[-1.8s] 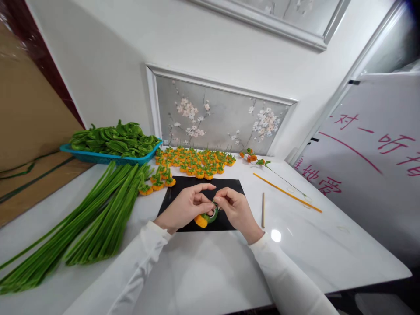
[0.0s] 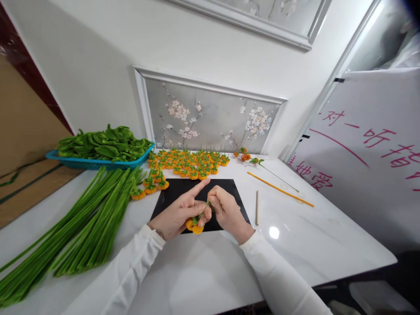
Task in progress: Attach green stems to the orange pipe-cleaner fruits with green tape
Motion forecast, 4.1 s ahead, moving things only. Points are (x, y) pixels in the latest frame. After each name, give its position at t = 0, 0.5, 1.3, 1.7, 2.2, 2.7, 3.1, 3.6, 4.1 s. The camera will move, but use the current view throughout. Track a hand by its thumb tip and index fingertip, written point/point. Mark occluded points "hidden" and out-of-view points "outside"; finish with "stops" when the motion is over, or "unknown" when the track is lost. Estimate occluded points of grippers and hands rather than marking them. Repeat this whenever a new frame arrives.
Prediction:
orange pipe-cleaner fruit with green stem: (194, 226) (203, 220) (186, 229) (193, 221) (188, 226) (191, 200) (185, 190) (183, 182) (194, 181)
left hand: (209, 205)/(208, 181) (208, 206)/(210, 178) (206, 211)/(205, 184) (207, 205)/(203, 179) (207, 207)/(208, 185) (208, 204)/(209, 198) (205, 193)/(201, 194) (200, 188)/(198, 191) (201, 192)/(202, 192)
right hand: (211, 195)/(211, 205) (207, 199)/(215, 214) (209, 208)/(202, 216) (215, 195)/(208, 196) (208, 204)/(212, 214) (209, 192)/(215, 204) (205, 200)/(205, 208) (209, 193)/(200, 204) (201, 201)/(201, 210)

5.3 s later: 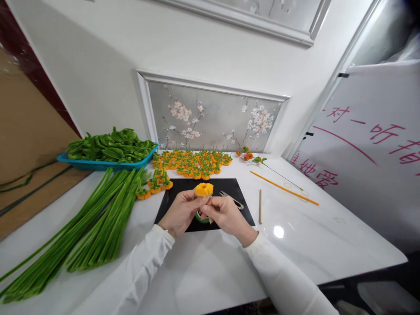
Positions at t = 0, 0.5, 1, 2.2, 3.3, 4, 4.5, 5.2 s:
orange pipe-cleaner fruit with green stem: (204, 190) (194, 184) (204, 186) (200, 188) (209, 192) (207, 193) (208, 192) (209, 190)
left hand: (210, 197)/(209, 200) (203, 189)/(200, 187) (208, 196)/(209, 199) (210, 196)/(208, 194) (210, 194)/(214, 188) (211, 198)/(214, 191) (210, 196)/(215, 189) (209, 197)/(211, 187)
right hand: (202, 206)/(204, 218) (200, 204)/(203, 204) (203, 203)/(205, 213) (210, 202)/(209, 210) (218, 193)/(211, 191) (218, 193)/(211, 192) (218, 194)/(210, 195) (217, 192)/(217, 191)

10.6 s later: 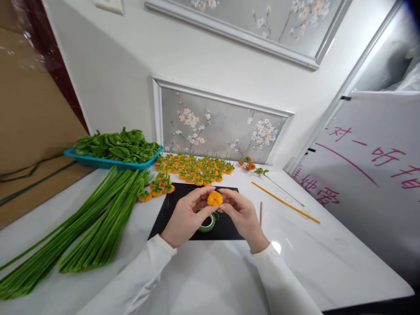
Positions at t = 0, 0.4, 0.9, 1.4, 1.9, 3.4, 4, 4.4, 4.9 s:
orange pipe-cleaner fruit with green stem: (215, 199) (215, 202) (215, 202) (215, 201) (214, 201) (208, 194) (208, 194) (206, 189) (201, 194)
left hand: (216, 206)/(217, 190) (217, 207)/(219, 195) (218, 210)/(219, 194) (212, 206)/(214, 186) (212, 206)/(220, 192) (212, 203)/(210, 184) (211, 201)/(208, 185) (209, 197)/(200, 179) (204, 197)/(202, 188)
right hand: (221, 205)/(219, 192) (222, 203)/(218, 198) (221, 206)/(218, 195) (220, 204)/(217, 197) (219, 205)/(216, 199) (220, 199)/(223, 180) (213, 202)/(209, 192) (218, 199)/(211, 196) (218, 191)/(212, 190)

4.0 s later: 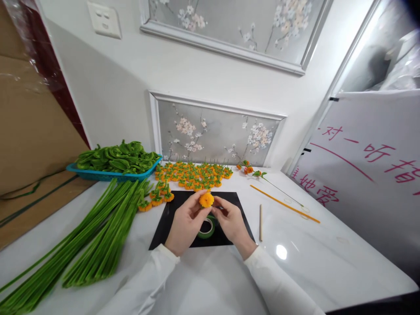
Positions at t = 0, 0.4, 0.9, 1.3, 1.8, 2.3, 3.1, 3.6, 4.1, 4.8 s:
orange pipe-cleaner fruit with green stem: (207, 200) (205, 196) (201, 201) (189, 181) (172, 187) hidden hidden hidden hidden hidden
roll of green tape: (205, 228) (205, 228) (205, 228) (205, 228) (205, 228) (205, 228) (205, 228) (207, 227) (208, 226) (217, 224)
orange pipe-cleaner fruit with green stem: hidden hidden hidden hidden hidden (157, 178) (202, 203) (181, 200) (194, 209) (202, 210)
left hand: (210, 207)/(207, 191) (208, 204)/(199, 186) (204, 204)/(201, 195) (190, 200)/(190, 198) (186, 203)/(189, 199) (190, 202)/(193, 203) (199, 196)/(202, 190) (192, 194)/(189, 191) (206, 207)/(203, 212) (213, 208)/(210, 211)
right hand: (213, 208)/(209, 198) (217, 205)/(210, 203) (217, 197)/(211, 196) (187, 173)/(184, 170) (172, 177)/(171, 174) (157, 182)/(156, 179) (208, 190)/(204, 186) (217, 226)/(210, 226) (218, 220)/(216, 212) (225, 236)/(213, 227)

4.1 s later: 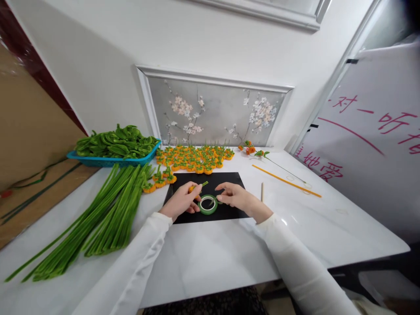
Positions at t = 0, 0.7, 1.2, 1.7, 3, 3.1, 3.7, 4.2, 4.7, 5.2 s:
roll of green tape: (208, 205) (215, 202) (222, 205) hidden (220, 203) stops
orange pipe-cleaner fruit with green stem: (193, 189) (200, 190) (197, 190) (197, 187) (208, 194) (209, 193) (210, 196) (210, 199) (209, 202) (211, 194)
left hand: (205, 186)/(202, 192) (211, 187)/(208, 191) (208, 186)/(207, 189) (197, 179)/(201, 177) (211, 190)/(210, 189) (211, 191)/(211, 190) (214, 193)/(213, 190) (215, 192)/(213, 194) (214, 194)/(212, 188) (213, 187)/(209, 186)
right hand: (217, 198)/(215, 192) (223, 212)/(211, 204) (224, 208)/(217, 205) (217, 221)/(218, 228) (216, 191)/(214, 193) (216, 190)/(215, 194) (216, 191)/(215, 195) (216, 193)/(216, 195) (216, 194)/(210, 197) (220, 191)/(217, 195)

